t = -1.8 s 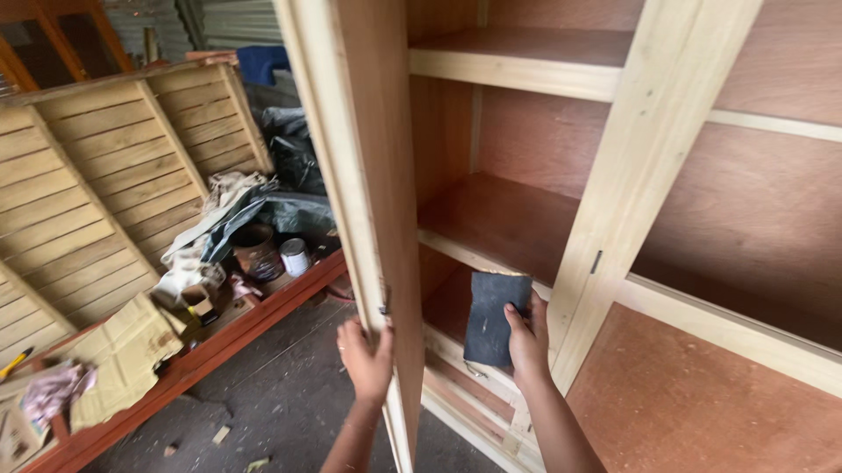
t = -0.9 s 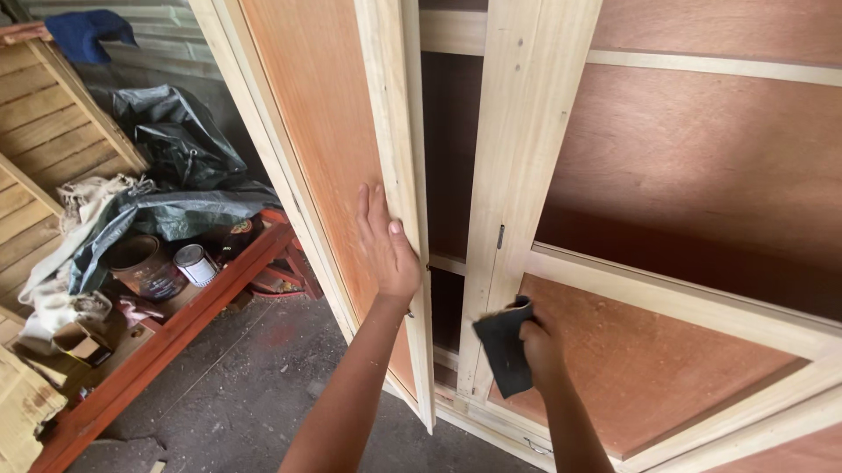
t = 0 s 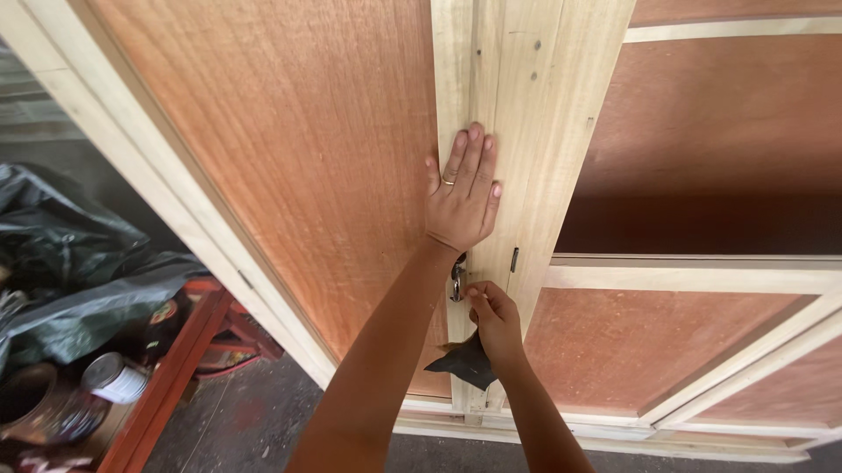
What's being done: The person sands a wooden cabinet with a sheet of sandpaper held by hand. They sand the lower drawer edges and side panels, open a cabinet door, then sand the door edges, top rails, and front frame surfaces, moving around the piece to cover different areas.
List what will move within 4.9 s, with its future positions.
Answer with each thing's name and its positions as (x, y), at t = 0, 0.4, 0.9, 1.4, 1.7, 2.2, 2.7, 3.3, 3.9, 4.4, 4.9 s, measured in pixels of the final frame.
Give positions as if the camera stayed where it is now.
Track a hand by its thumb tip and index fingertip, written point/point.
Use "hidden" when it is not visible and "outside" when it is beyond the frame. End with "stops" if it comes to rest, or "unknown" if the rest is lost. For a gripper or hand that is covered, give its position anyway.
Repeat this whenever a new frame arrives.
black sandpaper sheet: (466, 361) (459, 339) (448, 329) (548, 308) (441, 320) (503, 343) (401, 334) (239, 311) (157, 234) (198, 157) (114, 135)
wooden cabinet door with solid plywood panel: (316, 171) (319, 181) outside stops
bunch of black-headed keys: (458, 272) (464, 277) (467, 265) (463, 253) (461, 256) (444, 262) (423, 270) stops
left hand: (494, 181)/(486, 138) (505, 182)/(506, 139) (503, 193)/(507, 137) (478, 201)/(504, 135) (480, 201)/(505, 133) (518, 251)/(500, 210) (382, 330)/(379, 304) (216, 297)/(222, 294) (138, 223)/(144, 217) (176, 154)/(213, 140) (96, 172)/(145, 118)
right hand: (472, 290)/(463, 297) (475, 258)/(457, 264) (476, 256)/(459, 262) (465, 261)/(470, 266) (479, 246)/(460, 249) (563, 271)/(537, 280) (465, 289)/(448, 283) (249, 298)/(251, 285) (191, 182)/(222, 151) (198, 193)/(224, 154) (189, 151)/(236, 115)

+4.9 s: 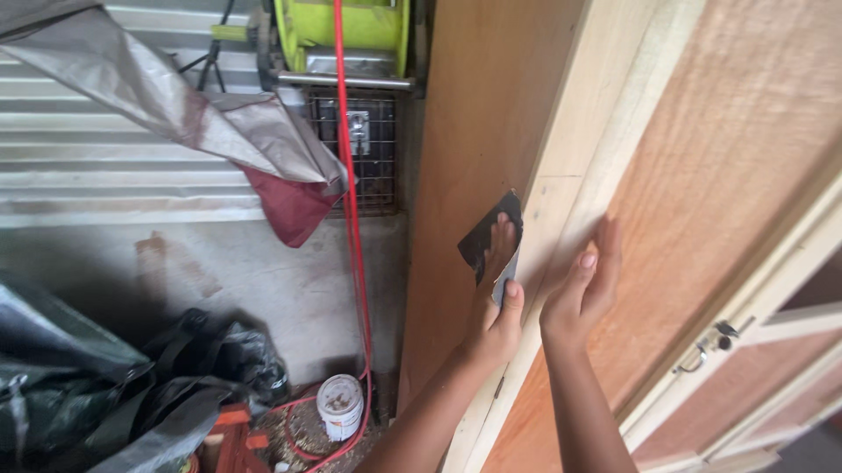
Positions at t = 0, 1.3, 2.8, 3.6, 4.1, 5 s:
black sandpaper sheet: (493, 244) (502, 259) (552, 108) (495, 277) (537, 150) (499, 294)
left hand: (516, 282)/(507, 228) (538, 294)/(533, 235) (583, 164)/(574, 102) (521, 309)/(543, 259) (582, 204)/(602, 136) (519, 319)/(545, 271)
right hand: (586, 259)/(612, 227) (608, 223)/(644, 184) (615, 230)/(628, 191) (603, 250)/(619, 214) (601, 254)/(613, 220) (639, 238)/(616, 228)

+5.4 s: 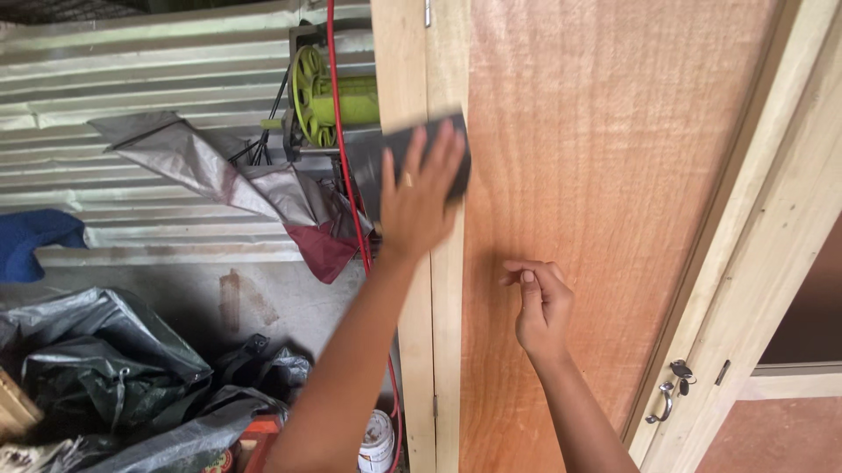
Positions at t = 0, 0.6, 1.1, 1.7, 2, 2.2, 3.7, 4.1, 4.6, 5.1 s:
black sandpaper sheet: (418, 168) (439, 369) (604, 358) (711, 104) outside outside outside outside outside outside
left hand: (459, 201)/(455, 141) (458, 392)/(476, 346) (596, 341)/(613, 343) (700, 138)/(678, 108) outside outside (459, 8)/outside outside (455, 3)/outside (455, 5)/outside
right hand: (528, 270)/(509, 266) (527, 327)/(510, 323) (579, 424)/(613, 332) (735, 162)/(773, 69) outside outside outside outside outside outside

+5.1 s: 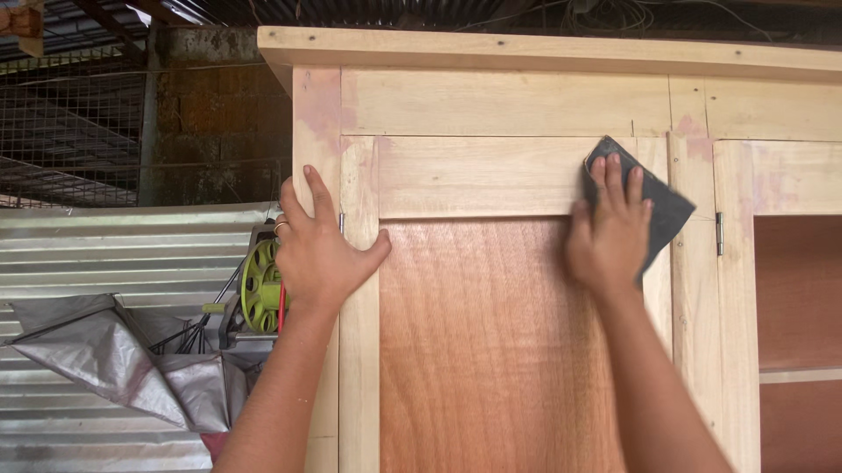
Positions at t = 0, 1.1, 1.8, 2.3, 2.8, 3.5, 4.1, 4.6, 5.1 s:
black sandpaper sheet: (634, 210) (626, 209) (545, 207) (439, 180) (575, 195) (519, 213) (551, 187) (552, 180) (612, 196)
left hand: (382, 237)/(306, 168) (384, 246)/(311, 169) (383, 246)/(311, 170) (384, 245)/(313, 170) (384, 242)/(313, 170) (386, 244)/(318, 177) stops
right hand: (577, 193)/(599, 145) (571, 211)/(582, 164) (500, 218)/(503, 167) (403, 207)/(390, 159) (517, 198)/(536, 153) (467, 236)/(469, 181) (490, 182)/(521, 135) (493, 188)/(509, 137) (551, 201)/(576, 152)

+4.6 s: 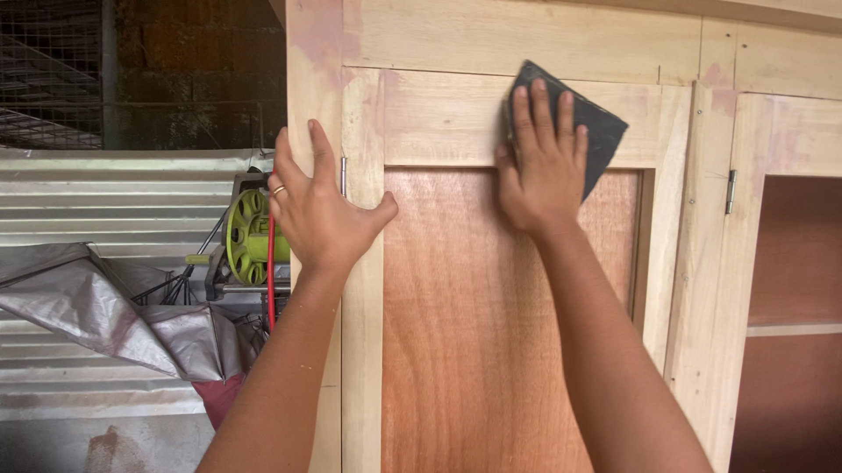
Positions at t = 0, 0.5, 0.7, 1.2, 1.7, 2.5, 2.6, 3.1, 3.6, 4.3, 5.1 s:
black sandpaper sheet: (566, 131) (625, 151) (564, 143) (639, 175) (641, 167) (560, 94) (431, 75) (660, 86) (525, 118) (532, 205) outside
left hand: (385, 199)/(313, 122) (384, 200)/(311, 122) (383, 200)/(311, 122) (390, 188)/(312, 101) (395, 179)/(317, 90) (385, 200)/(296, 114) (383, 201)/(294, 114) (383, 203)/(291, 111) (374, 203)/(274, 112) (385, 223)/(318, 157) outside
right hand: (501, 138)/(523, 81) (560, 155)/(591, 102) (489, 141)/(523, 83) (571, 127)/(614, 70) (569, 121)/(609, 80) (483, 60)/outside (361, 66)/outside (593, 42)/outside (480, 138)/(466, 70) (508, 248)/(495, 173) outside

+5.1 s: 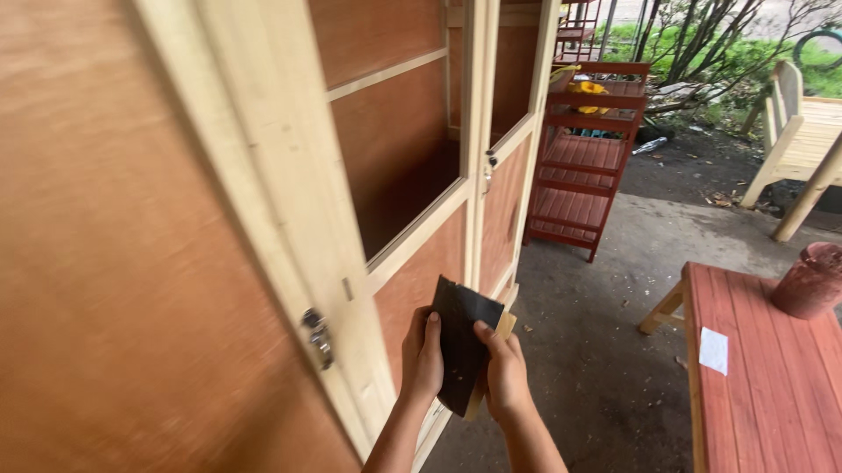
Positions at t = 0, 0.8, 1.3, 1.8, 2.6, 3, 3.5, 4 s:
black sandpaper sheet: (467, 344) (585, 295) (623, 250) (598, 202) (535, 112) (508, 50) (527, 42) (560, 79)
left hand: (432, 315)/(443, 314) (559, 272)/(572, 281) (607, 228)/(615, 225) (581, 179)/(570, 160) (500, 136)/(503, 141) (467, 155)/(477, 154) (463, 149)/(468, 152) (552, 93)/(546, 87)
right hand: (484, 325)/(473, 321) (582, 276)/(577, 276) (615, 235)/(615, 233) (599, 194)/(589, 197) (533, 119)/(535, 102) (500, 86)/(509, 50) (537, 67)/(532, 47) (573, 86)/(562, 69)

